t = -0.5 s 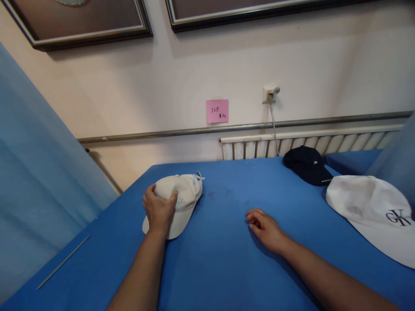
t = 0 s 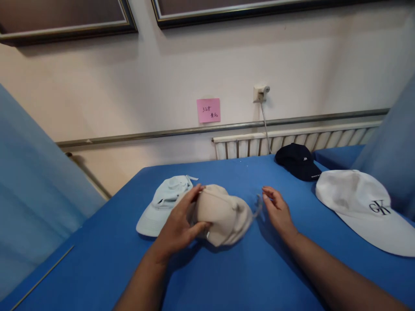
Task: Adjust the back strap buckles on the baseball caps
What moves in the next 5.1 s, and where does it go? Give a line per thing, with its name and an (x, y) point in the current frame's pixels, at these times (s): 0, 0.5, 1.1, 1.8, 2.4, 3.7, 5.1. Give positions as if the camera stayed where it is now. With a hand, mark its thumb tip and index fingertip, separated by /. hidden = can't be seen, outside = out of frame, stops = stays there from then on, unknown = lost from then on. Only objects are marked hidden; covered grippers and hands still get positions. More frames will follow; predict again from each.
beige baseball cap: (220, 215) (243, 223) (233, 207) (231, 201) (230, 200) (233, 202) (235, 201)
left hand: (207, 219)/(197, 186) (232, 241)/(230, 213) (225, 218)/(223, 198) (226, 212)/(228, 216) (214, 205)/(219, 203) (222, 214)/(223, 206) (214, 220)/(222, 212)
right hand: (263, 197)/(260, 191) (257, 198)/(253, 201) (247, 216)/(242, 204) (244, 224)/(238, 197) (239, 226)/(236, 220) (240, 234)/(242, 228) (251, 214)/(254, 209)

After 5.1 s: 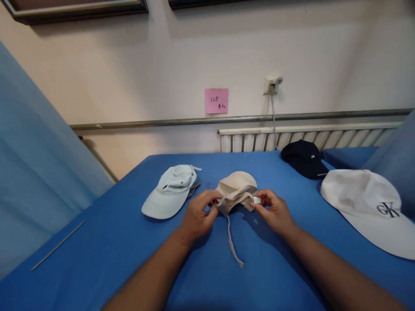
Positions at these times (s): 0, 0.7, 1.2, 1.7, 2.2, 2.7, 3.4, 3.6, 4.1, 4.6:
left hand: (215, 207)/(224, 200) (242, 257)/(250, 246) (230, 225)/(237, 224) (237, 221)/(236, 223) (235, 213)/(232, 223) (235, 218)/(235, 222) (242, 223)/(242, 209) (242, 223)/(244, 213) (238, 219)/(237, 216) (233, 214)/(233, 210)
right hand: (251, 205)/(255, 200) (248, 213)/(249, 207) (249, 213)/(250, 209) (250, 217)/(248, 213) (248, 217)/(248, 213) (247, 220)/(245, 216) (243, 220)/(241, 211) (244, 218)/(242, 211) (246, 210)/(249, 209) (244, 206)/(239, 223)

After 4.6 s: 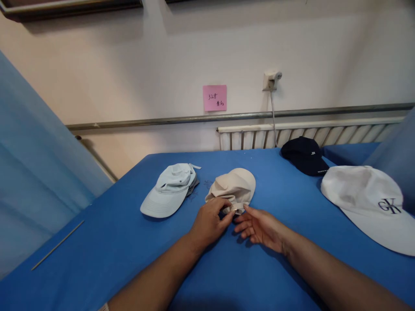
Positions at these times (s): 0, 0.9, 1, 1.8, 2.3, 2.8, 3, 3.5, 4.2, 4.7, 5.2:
left hand: (232, 213)/(232, 208) (237, 212)/(234, 207) (238, 212)/(234, 208) (237, 209)/(232, 209) (235, 208)/(231, 209) (234, 213)/(234, 210) (238, 218)/(242, 210) (234, 210)/(234, 213) (229, 202)/(228, 207) (228, 202)/(227, 207) (237, 218)/(236, 209)
right hand: (243, 204)/(237, 221) (240, 211)/(239, 209) (240, 209)/(239, 210) (238, 211)/(240, 213) (245, 204)/(244, 206) (241, 209)/(246, 200) (239, 212)/(241, 203) (239, 211)/(241, 204) (239, 212)/(236, 210) (240, 214)/(236, 209) (242, 209)/(241, 216)

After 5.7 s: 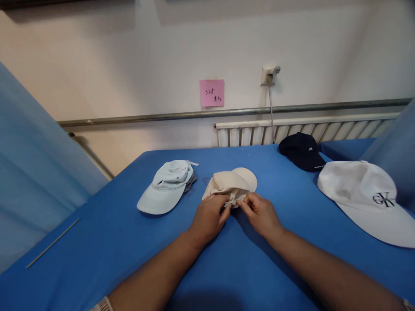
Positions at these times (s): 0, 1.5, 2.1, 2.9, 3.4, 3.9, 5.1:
left hand: (231, 206)/(232, 203) (236, 208)/(233, 213) (230, 212)/(226, 216) (233, 208)/(228, 214) (235, 207)/(235, 205) (234, 207)/(237, 207) (234, 211)/(238, 210)
right hand: (239, 201)/(243, 207) (239, 206)/(240, 204) (234, 211)/(238, 208) (234, 213)/(235, 209) (236, 208)/(238, 202) unknown

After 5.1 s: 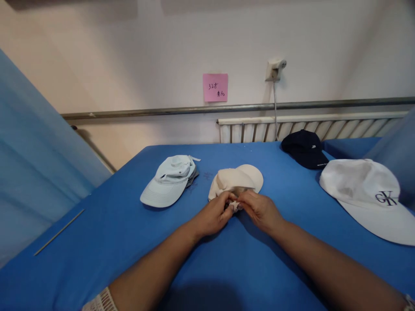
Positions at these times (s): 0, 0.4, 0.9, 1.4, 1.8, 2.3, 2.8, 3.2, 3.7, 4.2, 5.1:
left hand: (235, 206)/(239, 205) (237, 214)/(240, 204) (236, 208)/(242, 199) (237, 200)/(233, 197) (238, 202)/(235, 199) (236, 206)/(239, 202) (235, 206)/(237, 202) (236, 209)/(240, 204) (236, 204)/(238, 201) (235, 204)/(239, 200) (226, 206)/(231, 204)
right hand: (241, 205)/(233, 206) (240, 200)/(240, 206) (242, 196)/(242, 202) (241, 203)/(238, 202) (240, 203)/(238, 206) (238, 201)/(243, 207) (237, 205)/(241, 208) (242, 205)/(243, 207) (239, 204)/(245, 208) (248, 201)/(246, 198) (241, 209)/(242, 201)

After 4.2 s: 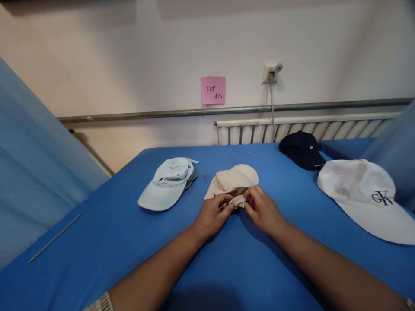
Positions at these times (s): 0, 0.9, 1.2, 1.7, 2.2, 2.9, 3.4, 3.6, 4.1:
beige baseball cap: (232, 182) (229, 183) (231, 184) (233, 184) (235, 184) (238, 188) (238, 191) stops
left hand: (234, 206)/(237, 202) (225, 208)/(230, 207) (229, 212)/(233, 213) (230, 213)/(235, 212) (237, 217)/(239, 212) (226, 206)/(227, 203) (231, 203)/(225, 206) (228, 198)/(225, 201) (225, 196)/(218, 196)
right hand: (247, 203)/(245, 200) (240, 211)/(240, 203) (249, 203)/(248, 204) (245, 208)/(239, 204) (245, 209)/(239, 207) (243, 226)/(245, 218) (242, 218)/(242, 217) (241, 216)/(245, 220) (246, 209)/(247, 216)

